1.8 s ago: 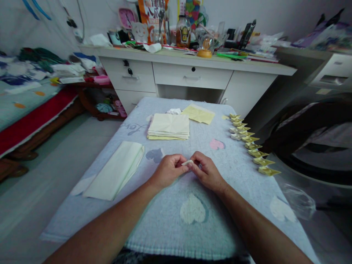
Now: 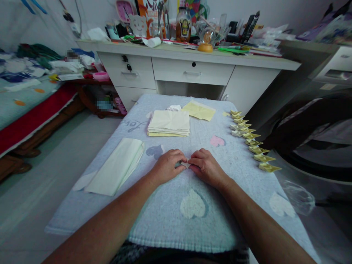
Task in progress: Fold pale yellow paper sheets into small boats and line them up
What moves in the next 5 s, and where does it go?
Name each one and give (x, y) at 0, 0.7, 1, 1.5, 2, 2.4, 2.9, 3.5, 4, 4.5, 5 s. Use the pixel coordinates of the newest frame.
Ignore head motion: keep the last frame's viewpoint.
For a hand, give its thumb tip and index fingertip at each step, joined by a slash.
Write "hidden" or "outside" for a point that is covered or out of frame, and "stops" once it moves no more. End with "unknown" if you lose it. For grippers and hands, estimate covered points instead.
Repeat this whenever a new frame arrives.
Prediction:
right hand: (190, 166)/(187, 166) (189, 167)/(188, 170) (189, 167)/(187, 166) (187, 166)/(189, 170) (192, 166)/(189, 166) (190, 165)/(188, 167) (193, 164)/(191, 164) (191, 162)/(190, 167) (196, 166)/(193, 163) (192, 163)/(192, 165) (192, 163)/(192, 166)

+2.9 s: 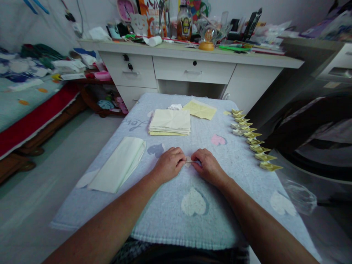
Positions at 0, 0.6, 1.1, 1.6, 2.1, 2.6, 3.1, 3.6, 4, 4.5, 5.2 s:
right hand: (194, 162)/(192, 163) (192, 161)/(191, 165) (197, 164)/(194, 161) (192, 162)/(193, 164) (193, 161)/(193, 165) (201, 162)/(196, 160) (188, 161)/(190, 162) stops

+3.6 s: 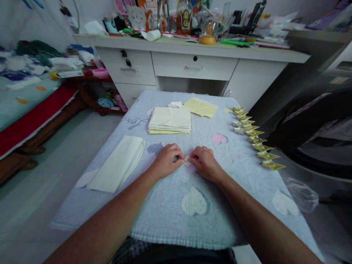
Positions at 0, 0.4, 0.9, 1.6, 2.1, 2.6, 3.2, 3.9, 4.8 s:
left hand: (182, 160)/(183, 162) (183, 159)/(183, 161) (186, 158)/(183, 161) (185, 158)/(184, 158) (188, 161)/(186, 159) (188, 157)/(189, 154) (191, 159)/(190, 156) (188, 156)/(186, 156) (190, 158)/(188, 159)

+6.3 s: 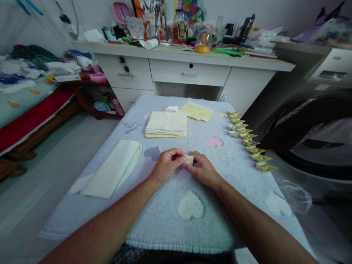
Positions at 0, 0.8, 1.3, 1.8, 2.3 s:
left hand: (188, 158)/(185, 159) (187, 156)/(184, 157) (185, 159)/(186, 156) (182, 163)/(186, 163) (186, 166)/(186, 166)
right hand: (183, 164)/(187, 166) (187, 158)/(190, 158) (190, 160)/(188, 160) (194, 164)/(187, 162) (192, 164)/(187, 165)

